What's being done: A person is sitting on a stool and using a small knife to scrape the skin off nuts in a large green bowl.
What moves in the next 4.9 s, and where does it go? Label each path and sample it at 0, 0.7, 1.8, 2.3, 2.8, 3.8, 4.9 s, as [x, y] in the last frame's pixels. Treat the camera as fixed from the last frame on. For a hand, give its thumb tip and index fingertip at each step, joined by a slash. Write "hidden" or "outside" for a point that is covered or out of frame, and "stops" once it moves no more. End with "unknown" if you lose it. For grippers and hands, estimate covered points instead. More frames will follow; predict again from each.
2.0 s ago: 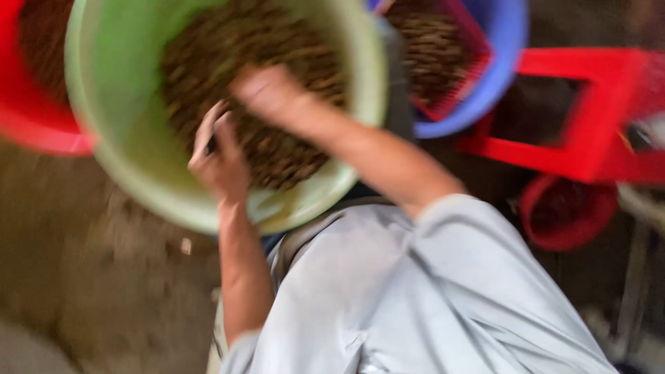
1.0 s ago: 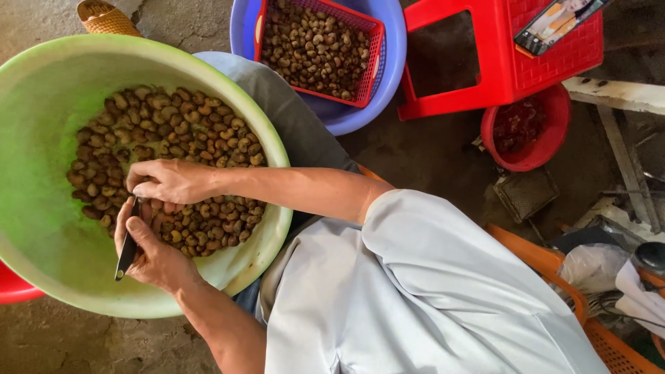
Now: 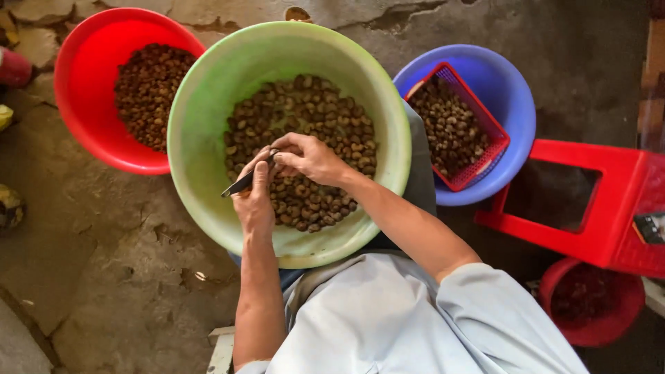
small black knife: [245, 181] [247, 177] [256, 177] [255, 175] [260, 173] [248, 176] [247, 177]
left hand: [260, 164]/[265, 154] [259, 163]/[268, 152] [274, 160]/[274, 154] [269, 161]/[270, 152] [275, 161]/[276, 152] [259, 160]/[267, 147] [261, 163]/[266, 148]
right hand: [275, 155]/[270, 145] [278, 148]/[277, 143] [452, 99]/[448, 91] [390, 115]/[381, 106] [326, 163]/[318, 153] [284, 156]/[284, 141] [288, 147]/[286, 155]

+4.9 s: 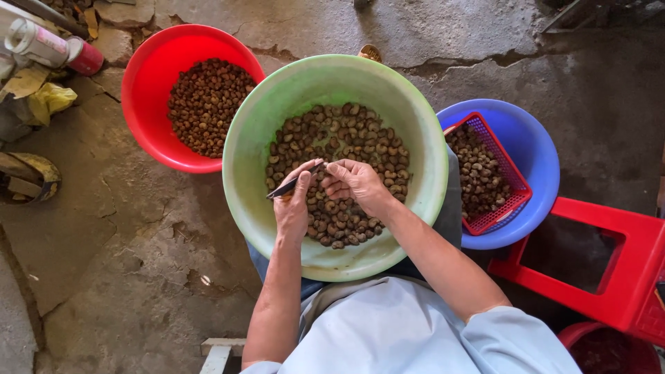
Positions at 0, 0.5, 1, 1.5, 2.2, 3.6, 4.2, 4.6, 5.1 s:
small black knife: [292, 184] [291, 184] [295, 183] [275, 197] [290, 190] [293, 186] [292, 184] [298, 187] [296, 188]
brown cashew nut: [327, 167] [393, 160] hidden hidden hidden hidden hidden hidden hidden
left hand: [306, 173]/[313, 161] [305, 173]/[313, 164] [310, 173]/[313, 166] [279, 177]/[278, 162] [304, 174]/[309, 164] [310, 174]/[318, 166] [307, 173]/[316, 164] [319, 176]/[324, 170] [315, 175]/[322, 167]
right hand: [330, 164]/[326, 171] [398, 159]/[399, 142] [485, 172]/[501, 165] [313, 222]/[304, 214] [328, 178]/[326, 172] [326, 173]/[323, 161] stops

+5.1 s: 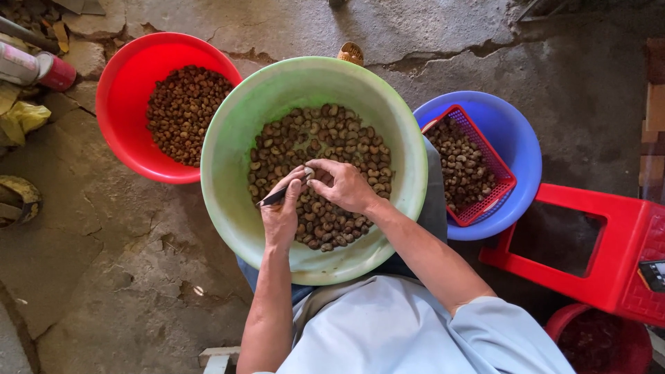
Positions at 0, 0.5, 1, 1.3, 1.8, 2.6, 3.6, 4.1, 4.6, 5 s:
right hand: [310, 181]/[306, 164] [310, 177]/[308, 168] [307, 178]/[300, 174] [310, 177]/[301, 173] [313, 174]/[302, 175] [382, 147]/[380, 134] [339, 209]/[331, 203] [338, 205]/[339, 202] [307, 171]/[308, 164] [308, 177]/[305, 166]

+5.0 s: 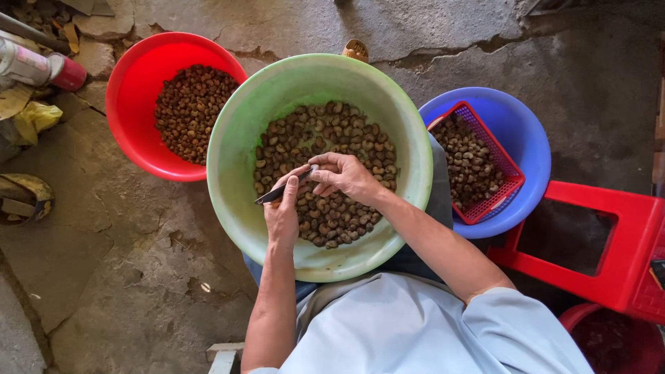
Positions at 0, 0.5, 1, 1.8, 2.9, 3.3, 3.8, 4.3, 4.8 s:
left hand: [292, 176]/[302, 167] [296, 175]/[305, 167] [296, 175]/[305, 168] [297, 177]/[304, 171] [290, 177]/[288, 166] [288, 180]/[288, 169] [297, 176]/[301, 165] [290, 171]/[296, 162] [289, 172]/[295, 164]
right hand: [312, 175]/[310, 164] [310, 179]/[308, 164] [311, 179]/[310, 165] [416, 137]/[413, 119] [319, 174]/[310, 167] [317, 187]/[309, 174] [312, 171]/[308, 157] [306, 174]/[303, 157] [307, 177]/[306, 159]

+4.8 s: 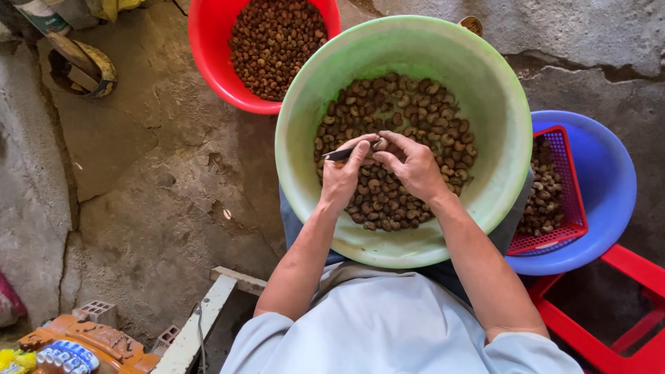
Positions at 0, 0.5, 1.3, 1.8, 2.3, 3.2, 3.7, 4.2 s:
brown cashew nut: [380, 144] [385, 148] [386, 151] [386, 151] [385, 152] [570, 172] hidden hidden
left hand: [366, 143]/[375, 136] [372, 145]/[380, 136] [372, 146]/[380, 140] [374, 148]/[383, 140] stops
right hand: [377, 153]/[382, 133] [376, 155]/[389, 143] [378, 156]/[394, 151] [377, 158]/[394, 151] [377, 161]/[393, 154] [566, 173]/[593, 169] [392, 203]/[389, 187] [391, 204]/[385, 195]

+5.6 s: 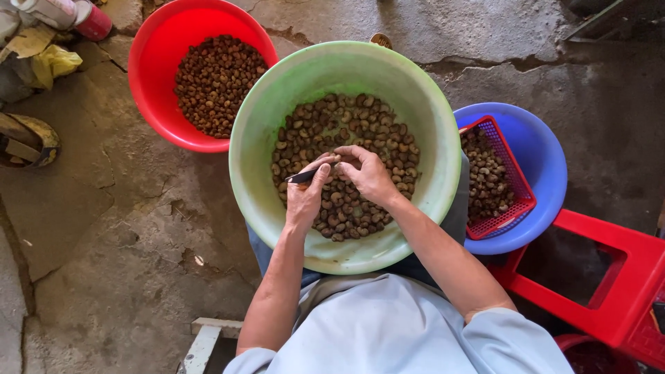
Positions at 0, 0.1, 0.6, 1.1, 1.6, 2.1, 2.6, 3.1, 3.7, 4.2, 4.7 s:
left hand: [328, 164]/[333, 157] [329, 164]/[333, 156] [325, 162]/[331, 155] [326, 163]/[331, 156] [319, 160]/[325, 152] [319, 161]/[325, 152] [314, 161]/[320, 152] [324, 163]/[330, 152] [320, 163]/[327, 151] stops

